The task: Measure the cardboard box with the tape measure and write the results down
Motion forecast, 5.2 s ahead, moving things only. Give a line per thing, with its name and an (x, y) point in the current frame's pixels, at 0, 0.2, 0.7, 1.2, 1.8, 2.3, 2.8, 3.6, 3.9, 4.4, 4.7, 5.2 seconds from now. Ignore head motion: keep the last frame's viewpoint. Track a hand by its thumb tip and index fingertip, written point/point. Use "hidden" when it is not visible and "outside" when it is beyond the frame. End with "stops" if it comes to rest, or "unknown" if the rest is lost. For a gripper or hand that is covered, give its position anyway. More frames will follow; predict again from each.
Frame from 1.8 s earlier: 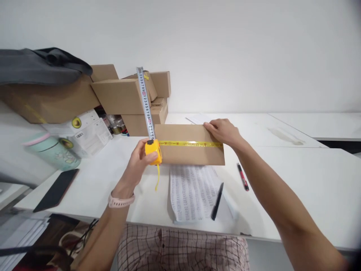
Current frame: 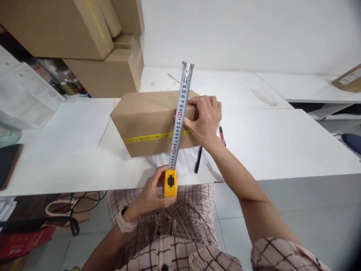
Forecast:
cardboard box with yellow tape stripe: (157, 122) (161, 114) (160, 109) stops
yellow tape measure: (170, 184) (171, 183) (171, 180) (171, 174) (160, 152) stops
black pen: (199, 160) (199, 160) (199, 160) (198, 158) (207, 157) (206, 161) (213, 164) (217, 164) stops
left hand: (175, 197)/(172, 169) (176, 198)/(172, 169) (174, 193)/(169, 161) (171, 183)/(162, 155) (178, 168)/(181, 155) (193, 186)/(195, 175) stops
right hand: (176, 113)/(184, 103) (182, 116)/(183, 110) (195, 95)/(192, 112) (188, 153)/(198, 162) (215, 153)/(209, 149) (205, 155)/(193, 156) (194, 161)/(197, 161) (196, 162)/(201, 168) stops

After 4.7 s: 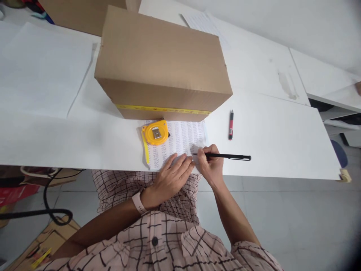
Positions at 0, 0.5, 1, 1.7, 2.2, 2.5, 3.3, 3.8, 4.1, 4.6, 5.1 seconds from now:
yellow tape measure: (156, 132) (156, 132) (156, 132) (156, 132) (156, 132) (156, 132) (156, 132) (156, 132) (156, 134) (167, 116) (54, 21)
black pen: (222, 156) (222, 155) (223, 155) (223, 155) (223, 155) (227, 156) (208, 142) (204, 143) stops
left hand: (187, 173)/(194, 163) (187, 173)/(193, 163) (187, 173)/(193, 163) (187, 173)/(193, 163) (187, 173)/(193, 163) (187, 173)/(193, 163) (189, 206)/(185, 202) (133, 184)/(138, 175) (162, 144)/(157, 127) (165, 115)/(173, 104) outside
right hand: (199, 149)/(204, 157) (200, 149)/(204, 157) (201, 149)/(205, 156) (202, 148)/(205, 156) (202, 149)/(205, 156) (206, 147)/(208, 154) (186, 154)/(178, 141) (116, 251)/(105, 214) (180, 135)/(174, 132) (199, 100)/(194, 107) (223, 51)/(228, 57)

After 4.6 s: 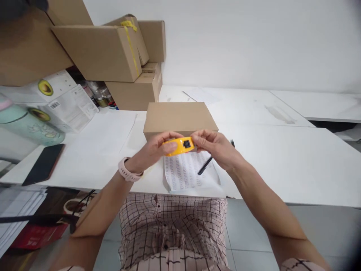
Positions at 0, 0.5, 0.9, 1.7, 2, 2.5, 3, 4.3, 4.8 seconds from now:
cardboard box with yellow tape stripe: (180, 123) (180, 123) (180, 123) (180, 123) (180, 123) (180, 123) (180, 128) (177, 109) (177, 108)
yellow tape measure: (180, 146) (130, 113) (134, 112) (163, 160) (192, 172) (197, 166) (143, 154) (189, 168) (180, 172)
left hand: (179, 143)/(183, 139) (129, 102)/(131, 104) (134, 102)/(135, 104) (166, 159)/(170, 143) (201, 172)/(199, 159) (203, 156)/(204, 153) (147, 156)/(141, 143) (195, 172)/(189, 156) (185, 180)/(180, 161)
right hand: (193, 135)/(193, 139) (209, 109)/(213, 111) (204, 110)/(204, 116) (202, 86)/(203, 95) (181, 95)/(187, 101) (188, 99)/(188, 103) (219, 109)/(206, 113) (184, 84)/(191, 94) (185, 81)/(191, 95)

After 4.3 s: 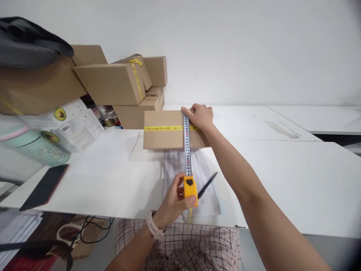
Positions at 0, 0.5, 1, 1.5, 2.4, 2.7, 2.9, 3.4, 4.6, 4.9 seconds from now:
cardboard box with yellow tape stripe: (177, 130) (177, 129) (174, 149) stops
yellow tape measure: (191, 190) (181, 195) (177, 212) (186, 230) (172, 180) stops
black pen: (208, 184) (208, 184) (208, 184) (208, 184) (238, 176) (220, 192) (224, 186) (226, 192) stops
left hand: (196, 197)/(190, 177) (186, 207)/(181, 182) (181, 229)/(177, 196) (188, 255)/(186, 199) (202, 235)/(205, 212) (205, 227)/(207, 205) (204, 224)/(209, 206) (204, 220)/(209, 207) stops
right hand: (183, 107)/(190, 116) (184, 105)/(190, 116) (191, 148)/(192, 143) (221, 183)/(217, 191) (230, 178)/(230, 181) (206, 188)/(208, 190) (207, 186)/(211, 190) (208, 191)/(216, 199) stops

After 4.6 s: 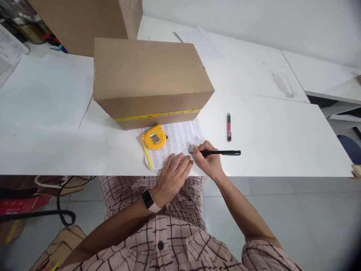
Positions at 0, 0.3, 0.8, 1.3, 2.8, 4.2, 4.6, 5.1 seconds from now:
yellow tape measure: (155, 138) (155, 138) (155, 138) (155, 138) (155, 138) (155, 138) (154, 140) (147, 109)
black pen: (216, 153) (216, 152) (218, 151) (218, 151) (219, 150) (213, 153) (190, 149) (192, 163)
left hand: (187, 172)/(191, 162) (187, 172)/(191, 162) (187, 173)/(192, 162) (187, 173)/(191, 162) (188, 173)/(191, 162) (185, 176)/(189, 166) (156, 151)/(154, 134) (145, 113)/(152, 98)
right hand: (194, 149)/(201, 156) (194, 148)/(202, 155) (195, 148)/(203, 155) (196, 149)/(203, 154) (197, 148)/(204, 154) (202, 142)/(201, 143) (197, 136)/(190, 133) (173, 81)/(179, 109)

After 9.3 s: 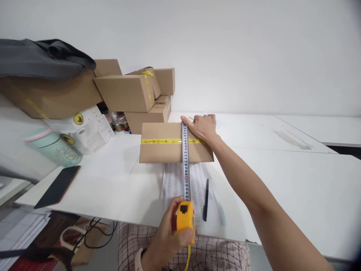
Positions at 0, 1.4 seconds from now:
cardboard box with yellow tape stripe: (177, 142) (173, 150)
yellow tape measure: (185, 221) (179, 230)
left hand: (192, 230)/(187, 201) (185, 249)/(178, 208)
right hand: (182, 117)/(192, 126) (194, 141)/(192, 143)

